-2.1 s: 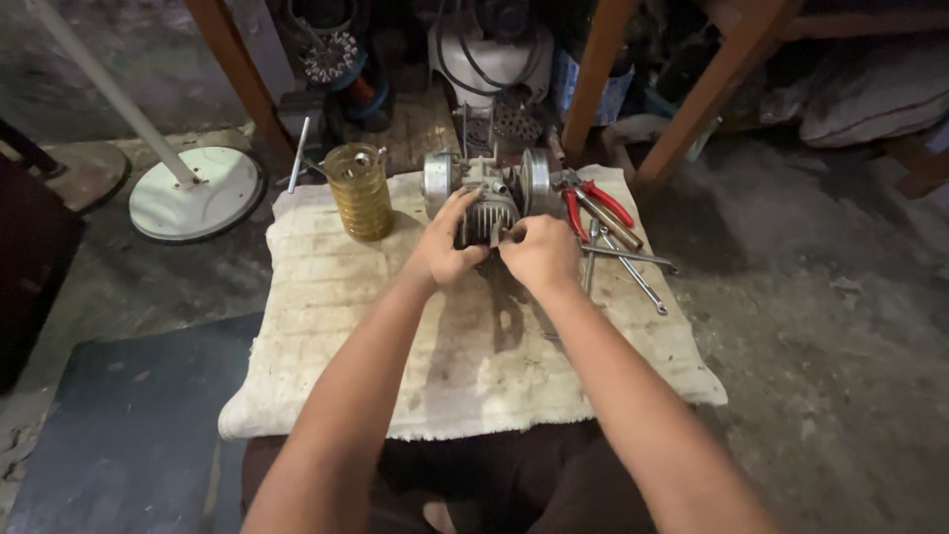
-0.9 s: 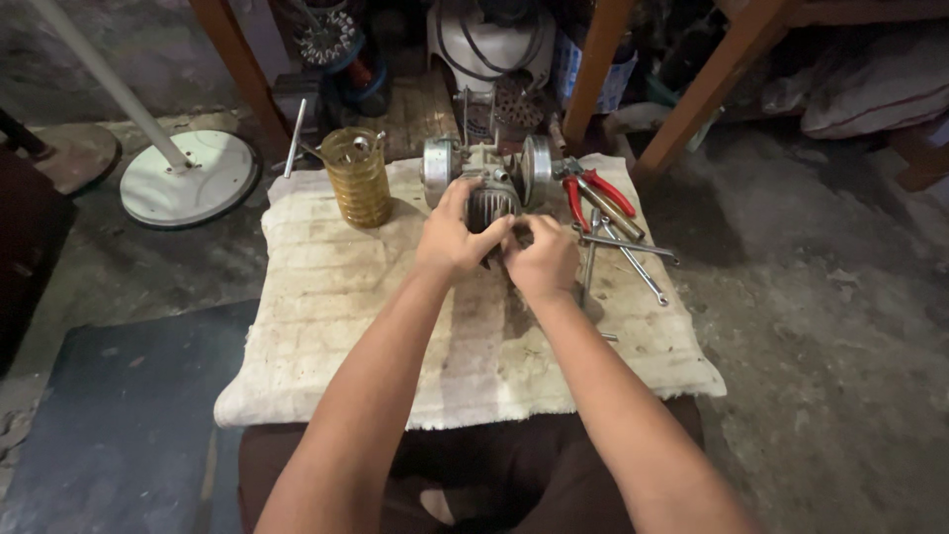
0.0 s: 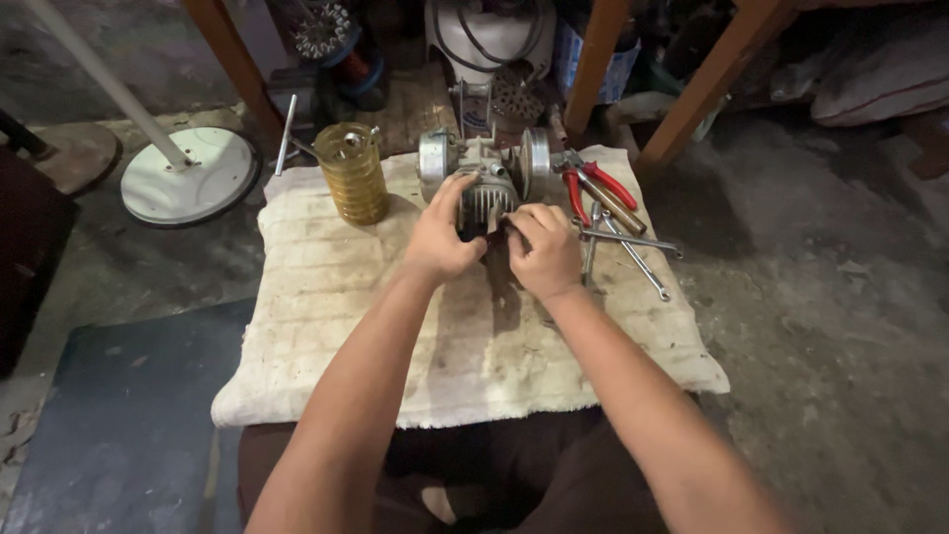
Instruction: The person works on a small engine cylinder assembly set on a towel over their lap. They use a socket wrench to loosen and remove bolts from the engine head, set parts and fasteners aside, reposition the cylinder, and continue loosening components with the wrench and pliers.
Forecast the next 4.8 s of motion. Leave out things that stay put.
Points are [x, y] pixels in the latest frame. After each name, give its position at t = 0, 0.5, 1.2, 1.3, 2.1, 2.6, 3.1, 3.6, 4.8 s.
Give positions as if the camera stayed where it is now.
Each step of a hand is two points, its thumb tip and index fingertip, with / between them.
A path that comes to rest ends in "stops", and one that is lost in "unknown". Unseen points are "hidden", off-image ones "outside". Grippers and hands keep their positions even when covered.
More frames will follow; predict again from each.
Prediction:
small finned metal engine: [485, 178] [486, 178] [486, 168] [485, 158] [492, 139] stops
red-handled pliers: [589, 182] [589, 182] [589, 182] [589, 182] [577, 182] [581, 171] [608, 137] [488, 216] [497, 215]
small wooden-handled hammer: [608, 202] [608, 202] [608, 202] [608, 202] [608, 202] [608, 202] [608, 202] [608, 202] [497, 196]
left hand: [482, 242]/[470, 175] [488, 246]/[474, 175] [475, 204]/[453, 149] [475, 173]/[454, 128] [478, 137]/[442, 103] [480, 134]/[455, 106] [482, 129]/[457, 99] stops
right hand: [514, 231]/[510, 217] [514, 231]/[517, 207] [518, 169]/[501, 173] [518, 142]/[488, 159] [567, 206]/[601, 176] [567, 216]/[604, 171] [596, 182]/[606, 152] [519, 239]/[521, 216] [509, 218]/[531, 211]

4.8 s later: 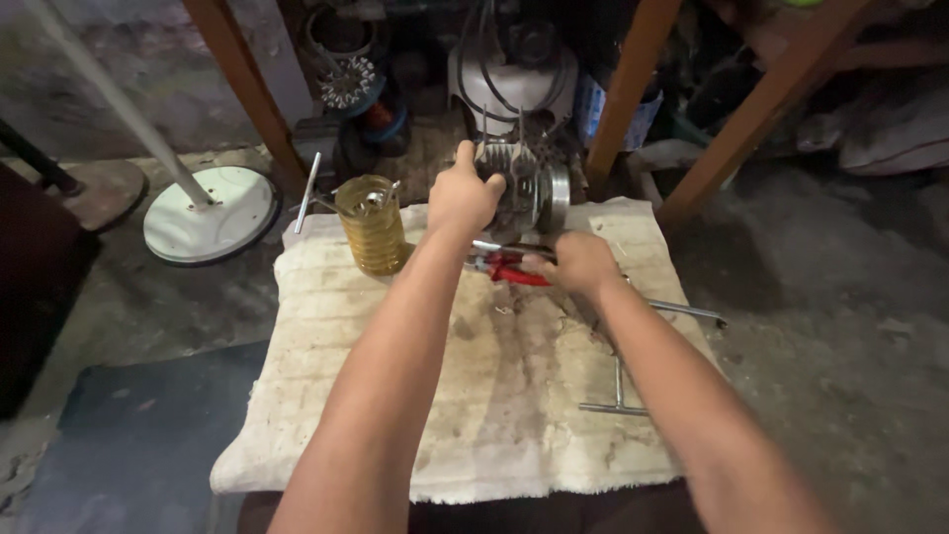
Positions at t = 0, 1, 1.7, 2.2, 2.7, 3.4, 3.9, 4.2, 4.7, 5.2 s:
small wooden-handled hammer: [519, 249] [546, 246] [546, 246] [546, 246] [546, 246] [546, 246] [546, 246] [546, 246] [532, 243] [533, 248]
T-handle socket wrench: [618, 371] [618, 371] [618, 371] [701, 306] [732, 317] [759, 423] [758, 512] hidden hidden hidden
pair of steel spanners: [672, 309] [639, 287] [651, 326] [712, 315] [742, 329] [760, 439] hidden hidden hidden hidden
grey sandpaper scrap: [579, 289] [579, 289] [601, 279] [628, 283] [640, 306] stops
left hand: [501, 179]/[472, 146] [503, 219]/[477, 192] [503, 197]/[476, 168] [504, 198]/[474, 168] [504, 198]/[474, 167] [500, 206]/[470, 172] [500, 205]/[467, 160] [500, 204]/[469, 166] [503, 185]/[475, 157] [502, 180]/[475, 143]
right hand: [527, 265]/[550, 257] [631, 286]/[641, 288] [603, 275]/[603, 291] [655, 270]/[649, 277] [676, 286]/[690, 298] [713, 414]/[734, 419] [717, 281]/[715, 268] [528, 292]/[530, 263] [554, 254]/[582, 225] [575, 256]/[579, 241]

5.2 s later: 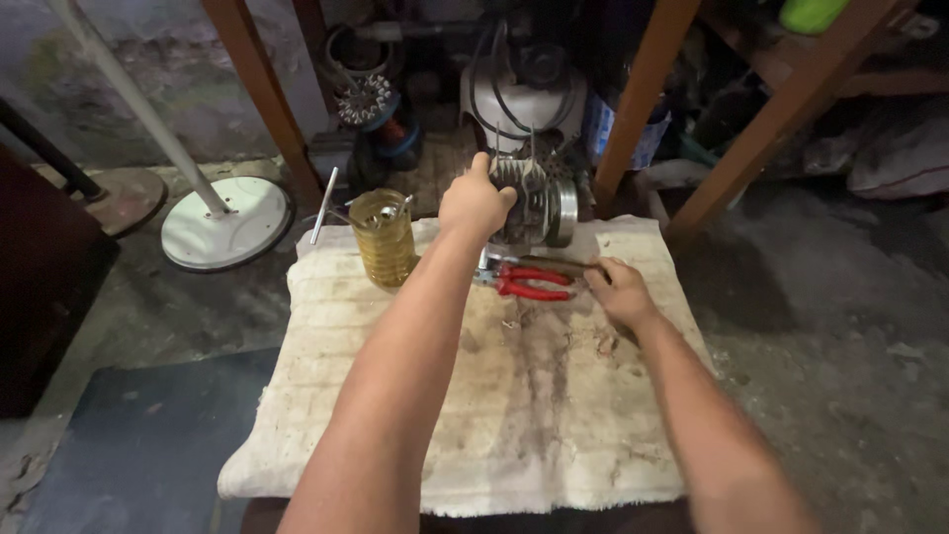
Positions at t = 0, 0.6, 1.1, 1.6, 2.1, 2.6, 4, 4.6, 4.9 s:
left hand: [511, 196]/[485, 160] [510, 197]/[486, 165] [514, 197]/[486, 162] [515, 228]/[489, 191] [510, 205]/[484, 169] [514, 196]/[488, 159] [514, 230]/[486, 186] [505, 223]/[492, 184] [504, 218]/[495, 186]
right hand: [582, 272]/[586, 257] [584, 232]/[584, 229] [570, 230]/[572, 229] [553, 262]/[565, 253] [542, 302]/[554, 272] [549, 319]/[562, 292] [526, 274]/[550, 260] [566, 244]/[568, 233] [540, 214]/[555, 206]

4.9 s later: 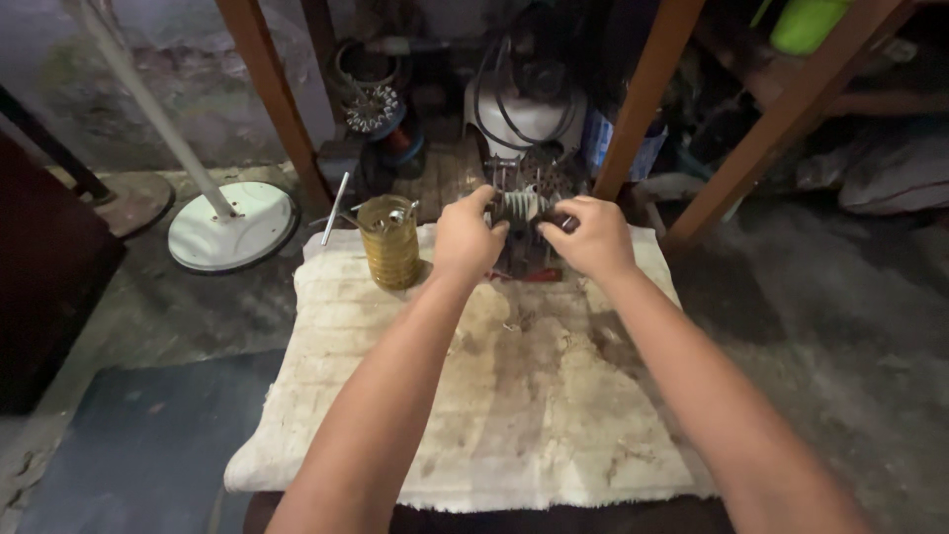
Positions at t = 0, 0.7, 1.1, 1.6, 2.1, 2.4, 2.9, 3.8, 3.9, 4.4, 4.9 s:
left hand: [505, 225]/[497, 194] [503, 225]/[494, 194] [501, 228]/[493, 197] [499, 229]/[491, 197] [498, 229]/[490, 197] [501, 229]/[494, 194] [499, 229]/[492, 196] [530, 265]/[485, 189] stops
right hand: [540, 222]/[554, 214] [545, 225]/[549, 212] [545, 226]/[550, 212] [543, 228]/[548, 214] [543, 227]/[548, 215] [546, 227]/[550, 215] [543, 225]/[545, 213] [540, 227]/[538, 220] [538, 227]/[538, 219] [541, 230]/[546, 214] [541, 229]/[565, 195]

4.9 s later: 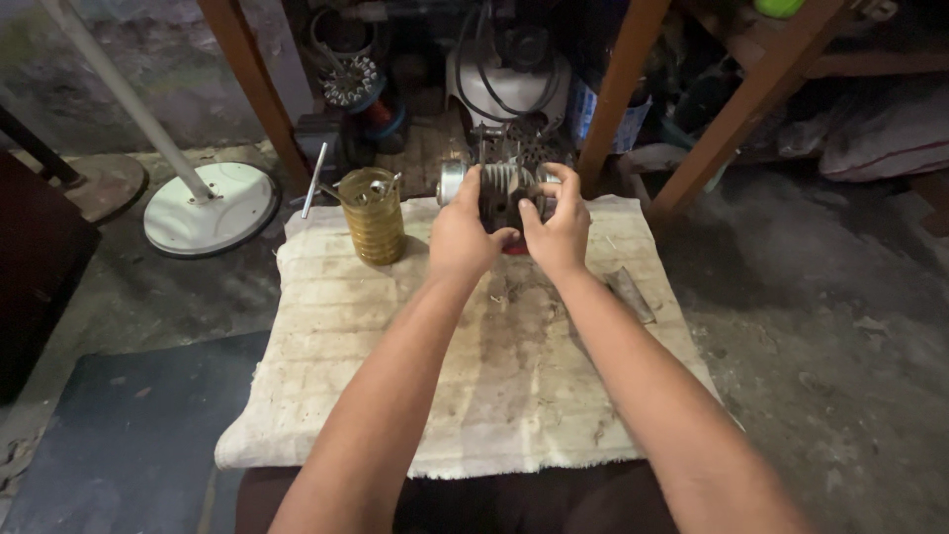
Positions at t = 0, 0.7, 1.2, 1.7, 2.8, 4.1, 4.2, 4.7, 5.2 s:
right hand: [527, 202]/[550, 166] [529, 196]/[542, 167] [526, 194]/[534, 173] [524, 199]/[532, 177] [532, 194]/[539, 171] [531, 201]/[542, 171] [528, 203]/[538, 173] [536, 208]/[524, 203] [534, 216]/[535, 203]

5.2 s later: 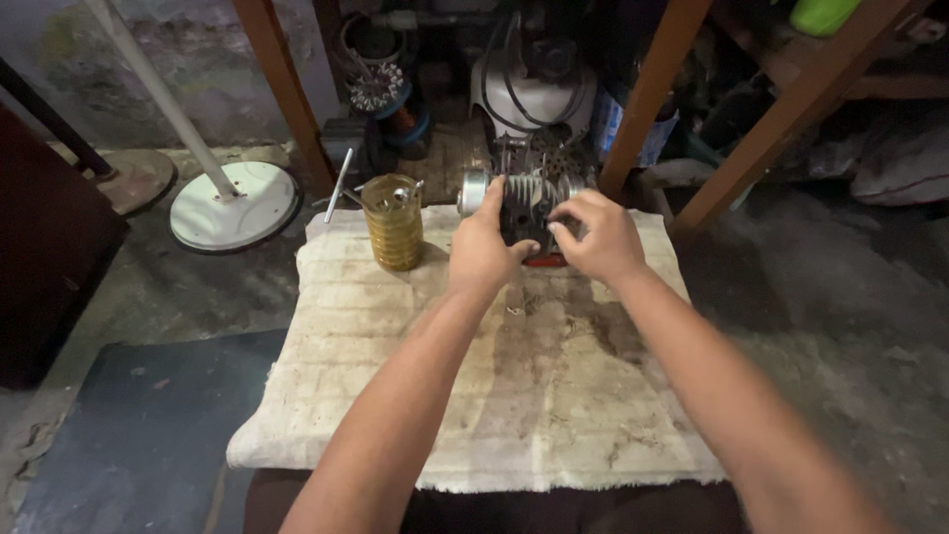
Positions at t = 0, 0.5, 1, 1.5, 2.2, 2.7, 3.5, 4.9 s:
pair of steel spanners: hidden hidden hidden hidden hidden [824, 386] [630, 268] [623, 271]
right hand: [553, 228]/[555, 215] [556, 221]/[555, 208] [645, 312]/[639, 297] [742, 420]/[747, 417] [718, 477]/[733, 489] [793, 343]/[807, 353] [617, 258]/[623, 248] [618, 273]/[624, 259]

